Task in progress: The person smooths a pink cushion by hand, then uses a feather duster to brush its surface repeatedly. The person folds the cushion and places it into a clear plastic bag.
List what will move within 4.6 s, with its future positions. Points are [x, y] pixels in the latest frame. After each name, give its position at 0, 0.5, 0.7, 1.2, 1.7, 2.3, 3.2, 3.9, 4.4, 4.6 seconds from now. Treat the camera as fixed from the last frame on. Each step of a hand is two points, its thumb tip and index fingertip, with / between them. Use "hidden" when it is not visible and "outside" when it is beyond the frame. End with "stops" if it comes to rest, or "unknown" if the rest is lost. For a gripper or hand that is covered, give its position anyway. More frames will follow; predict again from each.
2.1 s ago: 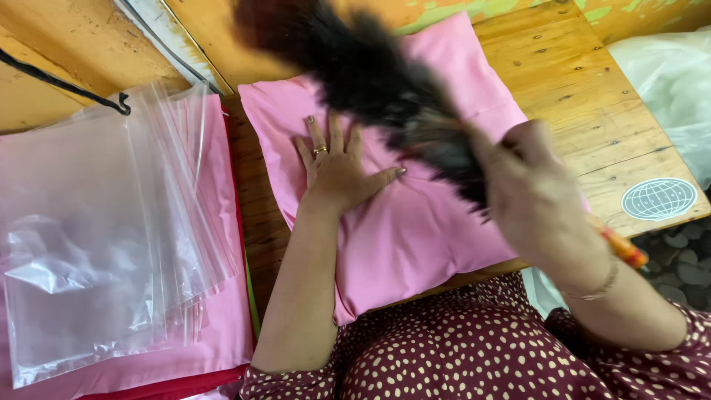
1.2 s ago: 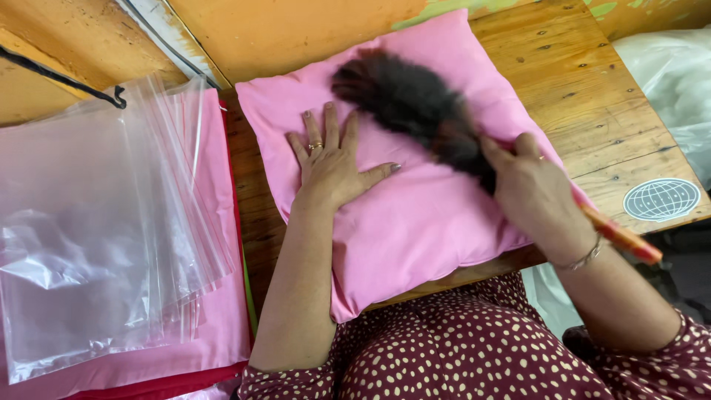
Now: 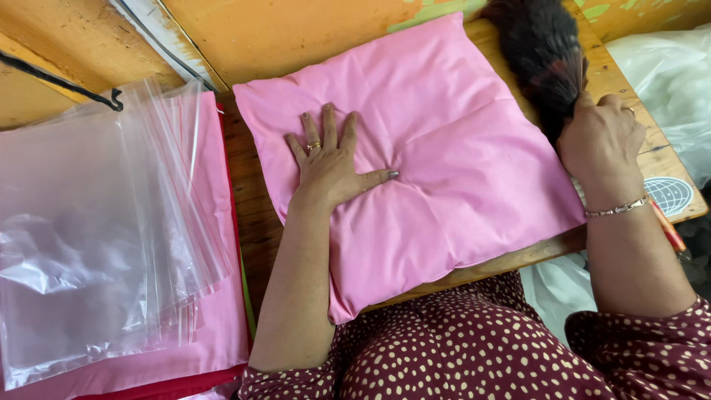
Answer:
pink cushion: [402, 164] [402, 164] [403, 167] [381, 166] [404, 159] [437, 163] [438, 158] [421, 160] [420, 170] [420, 170]
black feather duster: [561, 94] [584, 105] stops
left hand: [398, 175]/[350, 113] [399, 165]/[351, 114] [399, 168]/[352, 113] [355, 141]/[324, 109] [349, 145]/[312, 130] [388, 194]/[391, 177] [378, 187]/[354, 141] [372, 197]/[346, 138] [394, 172]/[367, 130] [395, 174]/[371, 131]
right hand: [576, 126]/[585, 105] [512, 145]/[551, 167] [509, 157]/[525, 160] [454, 152]/[452, 126] [551, 107]/[544, 107] [463, 26]/[462, 11] [453, 194]/[459, 139] [499, 143]/[492, 113] [432, 196]/[446, 143] [426, 171]/[433, 127]

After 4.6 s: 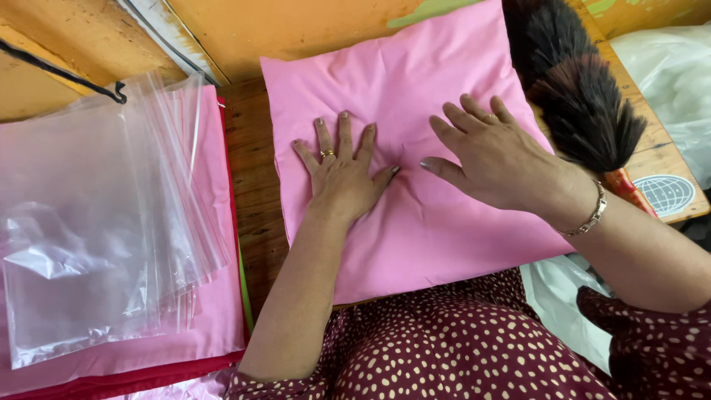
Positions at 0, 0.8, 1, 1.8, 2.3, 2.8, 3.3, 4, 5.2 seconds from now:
clear plastic zip bag: hidden hidden hidden [148, 182] [169, 177] [240, 155] [283, 155] [298, 150] [265, 141]
left hand: [393, 170]/[370, 127] [267, 141]/[250, 136] [221, 164]/[197, 161] [197, 144]/[192, 151] [211, 147]/[172, 127] [284, 142]/[294, 124] [305, 138]/[321, 136] [368, 141]/[361, 143] [230, 103]/[231, 115]
right hand: [422, 167]/[431, 123] [387, 151]/[390, 114] [400, 156]/[404, 119] [402, 157]/[407, 119] [262, 148]/[292, 163] [275, 95]/[273, 118] [401, 90]/[424, 36] [394, 76]/[375, 56] [402, 68]/[410, 76]

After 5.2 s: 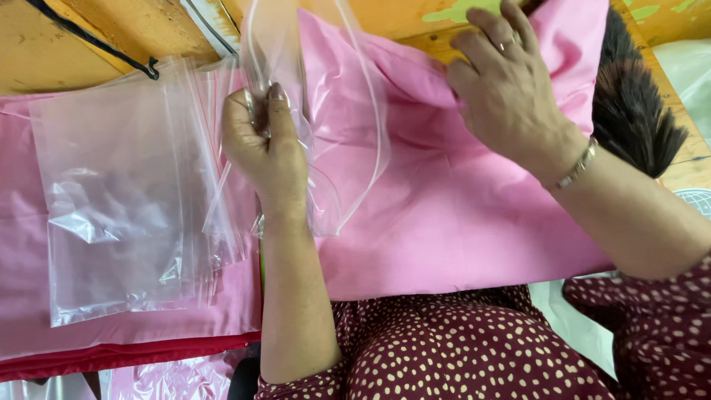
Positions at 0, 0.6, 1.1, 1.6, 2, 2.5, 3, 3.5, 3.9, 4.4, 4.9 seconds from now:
pink cushion: [444, 172] [453, 204] [578, 193] [523, 170] [529, 156] [532, 152] [538, 190] [534, 209] [565, 160] [540, 193] [533, 218]
clear plastic zip bag: [306, 133] [282, 128] [294, 148] [308, 159] [306, 160] [311, 162] [305, 158] [310, 160] [320, 160] [319, 156] [325, 149]
left hand: [274, 91]/[273, 103] [302, 88]/[299, 95] [360, 117]/[348, 102] [372, 135]/[365, 109] [371, 178]/[364, 107] [414, 150]/[405, 151] [413, 154]/[377, 108] [409, 166]/[406, 141] [439, 163]/[391, 135] [385, 157]/[391, 161] [390, 143]/[399, 122]
right hand: [453, 68]/[460, 77] [429, 264]/[425, 203] [625, 171]/[579, 134] [570, 111]/[524, 90] [544, 90]/[532, 80] [528, 103]/[525, 93] [540, 166]/[544, 149] [451, 179]/[466, 75] [557, 100]/[591, 52] [536, 150]/[510, 111] [488, 161]/[442, 150]

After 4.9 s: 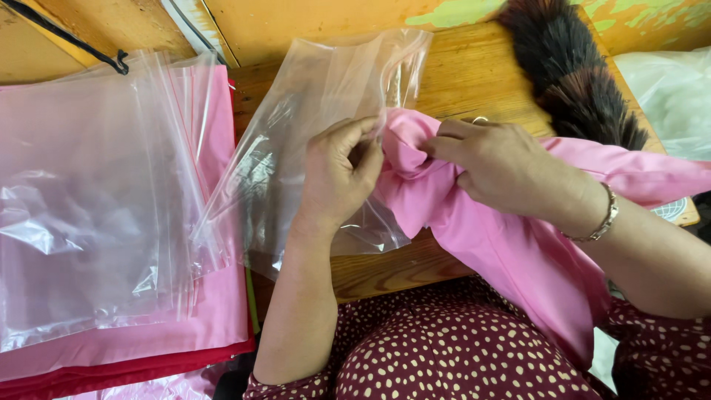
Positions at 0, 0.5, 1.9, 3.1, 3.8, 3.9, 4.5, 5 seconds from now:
pink cushion: [522, 217] [524, 211] [529, 203] [533, 192] [538, 191] [537, 193] [526, 192] [520, 177]
clear plastic zip bag: [311, 150] [329, 143] [341, 151] [379, 119] [368, 104] [368, 105] [359, 91] [354, 91]
left hand: [377, 143]/[386, 122] [420, 157]/[435, 128] [490, 137]/[450, 84] [370, 125]/[353, 125] [359, 94]/[339, 72] [353, 92]/[340, 84] [471, 116]/[461, 67] [501, 135]/[482, 61]
right hand: [476, 160]/[429, 150] [435, 162]/[438, 162] [468, 129]/[455, 128] [486, 115]/[501, 113] [489, 125]/[504, 118] [489, 124]/[504, 118] [475, 173]/[522, 81] [523, 171]/[520, 129]

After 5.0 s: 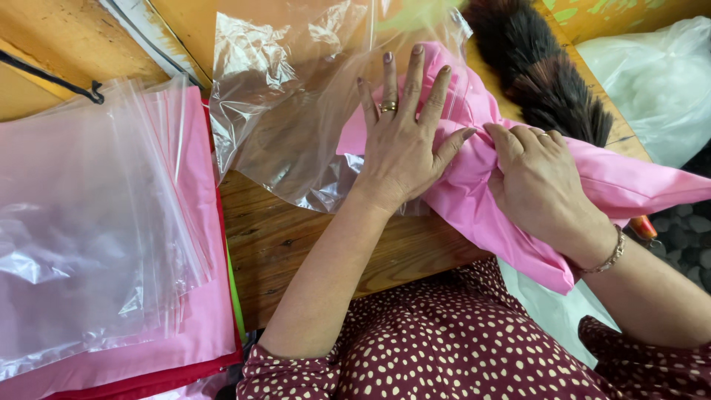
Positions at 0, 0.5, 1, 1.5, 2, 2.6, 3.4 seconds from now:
pink cushion: [494, 172] [494, 176] [489, 182] [470, 175] [472, 188] [469, 187] [454, 189]
clear plastic zip bag: [328, 100] [326, 104] [333, 96] [330, 89] [322, 91] [316, 91] [314, 91]
left hand: [473, 133]/[448, 64] [454, 110]/[431, 54] [479, 127]/[468, 123] [393, 85]/[358, 52] [443, 123]/[415, 69] [435, 154]/[435, 97] [415, 138]/[413, 132]
right hand: [498, 167]/[491, 126] [477, 164]/[456, 167] [478, 173]/[467, 183] [483, 164]/[458, 143] [480, 139]/[468, 112] [439, 94]/[454, 52] [426, 64]/[429, 60]

